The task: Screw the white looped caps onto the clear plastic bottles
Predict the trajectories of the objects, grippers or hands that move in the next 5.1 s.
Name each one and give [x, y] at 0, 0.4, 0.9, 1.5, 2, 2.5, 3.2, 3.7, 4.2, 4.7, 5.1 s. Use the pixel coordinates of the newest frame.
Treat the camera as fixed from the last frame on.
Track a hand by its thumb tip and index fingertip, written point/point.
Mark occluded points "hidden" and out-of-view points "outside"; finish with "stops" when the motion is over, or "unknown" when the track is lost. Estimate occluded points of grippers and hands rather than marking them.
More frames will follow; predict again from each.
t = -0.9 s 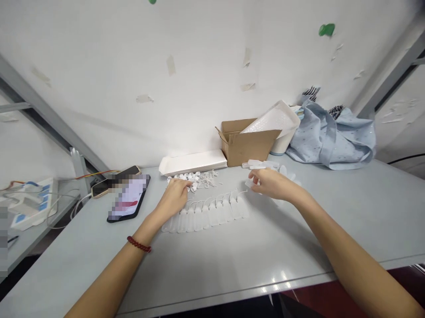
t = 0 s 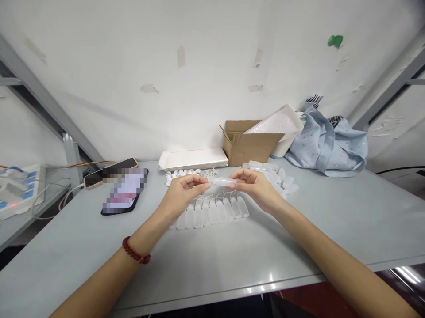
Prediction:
clear plastic bottle: [223, 182] [223, 185] [222, 188] [223, 192] [224, 193] [224, 189] [226, 193] [225, 190] [225, 195] [228, 198] [241, 236]
white looped cap: [209, 183] [211, 185] [212, 187] [214, 191] [215, 192] [214, 190] [215, 192] [217, 185] [219, 183] [221, 188] [229, 232]
left hand: [211, 184]/[208, 185] [212, 185]/[210, 185] [213, 185]/[214, 185] [215, 189]/[215, 190] [216, 191]/[215, 192] [217, 191]/[216, 190] [216, 191]/[216, 195] [210, 178]/[216, 191] [225, 202]/[222, 180] [223, 203]/[225, 186] [222, 201]/[228, 191]
right hand: [229, 186]/[232, 180] [227, 188]/[230, 182] [227, 191]/[227, 186] [225, 196]/[227, 189] [226, 196]/[228, 189] [225, 193]/[228, 187] [222, 198]/[219, 191] [223, 192]/[219, 186] [224, 186]/[219, 192] [225, 185]/[216, 187] [219, 193]/[219, 193]

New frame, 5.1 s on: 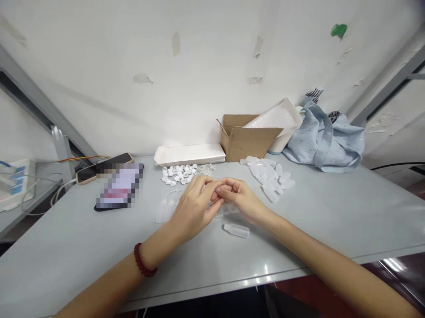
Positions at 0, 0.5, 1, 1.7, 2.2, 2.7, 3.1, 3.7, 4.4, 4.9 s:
clear plastic bottle: [237, 231] [246, 249] [219, 191] [216, 185] [215, 188] [217, 190] [220, 191] [221, 202] [234, 201] [248, 200]
white looped cap: [225, 227] [228, 206] [231, 185] [227, 179] [225, 182] [224, 182] [226, 179] [222, 189] [235, 188] hidden
left hand: [218, 196]/[224, 186] [242, 251]/[246, 250] [218, 195]/[223, 191] [216, 191]/[215, 184] [216, 192]/[216, 187] [214, 199]/[224, 196] [225, 202]/[229, 182] [226, 211]/[227, 185] [237, 209]/[242, 185] [254, 208]/[255, 193]
right hand: [215, 188]/[215, 189] [226, 176]/[229, 173] [230, 170]/[234, 169] [228, 175]/[233, 173] [226, 180]/[226, 172] [225, 179]/[223, 172] [228, 179]/[229, 173] [224, 187]/[232, 184] [237, 186]/[243, 177] [259, 173]/[257, 172]

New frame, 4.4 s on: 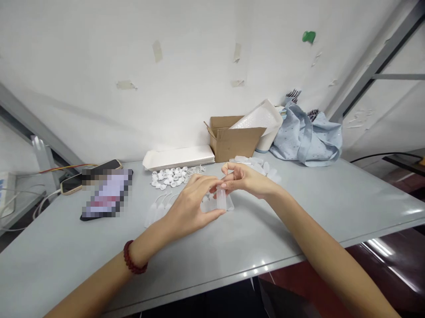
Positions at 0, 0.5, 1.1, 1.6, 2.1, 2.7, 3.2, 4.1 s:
clear plastic bottle: [221, 200] [236, 198] [232, 200] [232, 199] [235, 200] [235, 200] [235, 200] hidden
white looped cap: [220, 187] hidden hidden [229, 190] [231, 191] [231, 191] [231, 191] hidden
clear plastic bottle: hidden hidden hidden hidden hidden hidden [239, 178] [206, 192]
white looped cap: hidden hidden hidden hidden hidden [187, 177] [178, 162] [195, 193]
left hand: [223, 208]/[226, 184] [242, 206]/[243, 191] [238, 205]/[236, 193] [235, 204]/[231, 191] [185, 176]/[189, 176] [184, 179]/[189, 181] [178, 162]/[183, 164] [193, 191]/[195, 187]
right hand: [221, 185]/[228, 176] [247, 172]/[245, 171] [251, 180]/[254, 183] [253, 187]/[264, 189] [254, 193]/[259, 196] [244, 182]/[249, 186] [239, 177]/[245, 181] [205, 197]/[201, 189]

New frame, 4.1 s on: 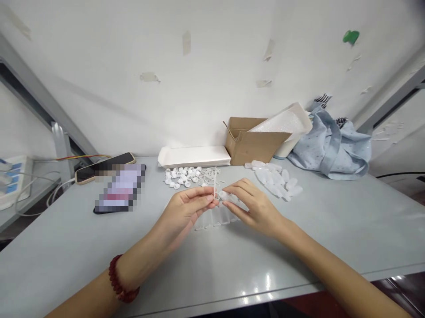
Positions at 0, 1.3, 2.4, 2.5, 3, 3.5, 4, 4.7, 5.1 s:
clear plastic bottle: [226, 198] [226, 204] [226, 203] [227, 203] [227, 196] [227, 209] [233, 210] [261, 205] [258, 208]
white looped cap: [216, 198] [218, 201] [219, 198] [219, 198] [229, 190] [228, 200] [232, 195] [257, 194] [256, 196]
left hand: [215, 196]/[215, 191] [223, 204]/[223, 196] [220, 200]/[225, 195] [220, 199]/[219, 189] [224, 214]/[232, 194] [223, 218]/[232, 196] [232, 218]/[239, 195] [265, 214]/[264, 194] [262, 216]/[263, 198]
right hand: [226, 203]/[221, 194] [223, 209]/[220, 200] [224, 210]/[223, 200] [223, 210]/[224, 200] [228, 197]/[231, 195] [223, 203]/[228, 203] [253, 167]/[248, 182] [277, 153]/[275, 166] [274, 155]/[273, 167]

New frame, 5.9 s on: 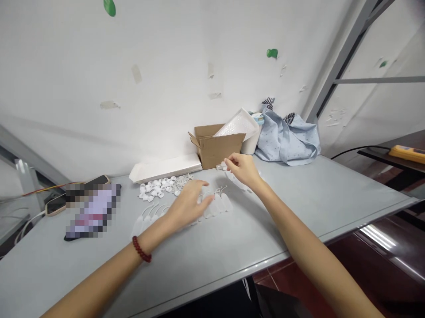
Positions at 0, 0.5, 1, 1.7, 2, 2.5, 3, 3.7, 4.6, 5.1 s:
clear plastic bottle: hidden hidden [226, 165] [225, 165] [225, 166] [222, 169] [226, 164] [185, 201] [182, 207] [182, 205]
white looped cap: hidden hidden [183, 182] [166, 170] [162, 172] [155, 192] [169, 200] [173, 205] stops
left hand: [210, 195]/[209, 185] [177, 187]/[181, 186] [183, 183]/[184, 184] [166, 169]/[167, 172] [163, 172]/[165, 175] [156, 195]/[158, 198] [169, 202]/[171, 204] [171, 205]/[172, 200] [170, 204]/[170, 207] [170, 208]/[178, 207]
right hand: [227, 161]/[227, 168] [231, 170]/[228, 171] [233, 169]/[229, 167] [232, 168]/[224, 163] [229, 168]/[223, 162] [229, 172]/[220, 170] [224, 167]/[221, 156] [188, 201]/[188, 196] [184, 209]/[184, 207] [185, 203]/[183, 204]

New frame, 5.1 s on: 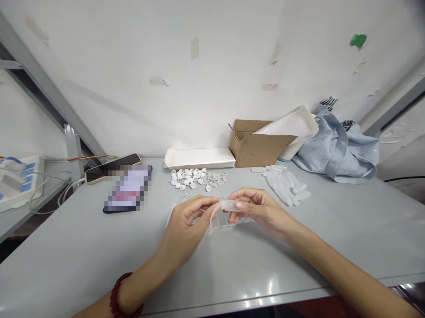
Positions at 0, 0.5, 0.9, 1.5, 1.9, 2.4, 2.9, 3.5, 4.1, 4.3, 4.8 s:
clear plastic bottle: [230, 206] [231, 208] [231, 208] [231, 210] [229, 212] [231, 213] [229, 213] [232, 213] [231, 216] [231, 219] [230, 223]
white looped cap: [220, 204] [222, 207] [221, 206] [222, 207] [221, 208] [222, 209] [222, 209] [224, 207] [225, 207] stops
left hand: [219, 206]/[225, 206] [219, 210]/[226, 209] [216, 208]/[216, 206] [221, 212]/[222, 210] [225, 212]/[221, 208] [225, 211]/[225, 210] [227, 216]/[229, 211] [225, 211]/[224, 212] [226, 213]/[221, 215] stops
right hand: [236, 204]/[229, 204] [234, 206]/[228, 205] [234, 207]/[227, 205] [234, 209]/[227, 207] [232, 214]/[222, 202] [231, 216]/[223, 202] [231, 218]/[219, 206] [233, 213]/[218, 202] [231, 218]/[222, 204] [232, 214]/[220, 207] [230, 225]/[217, 213]

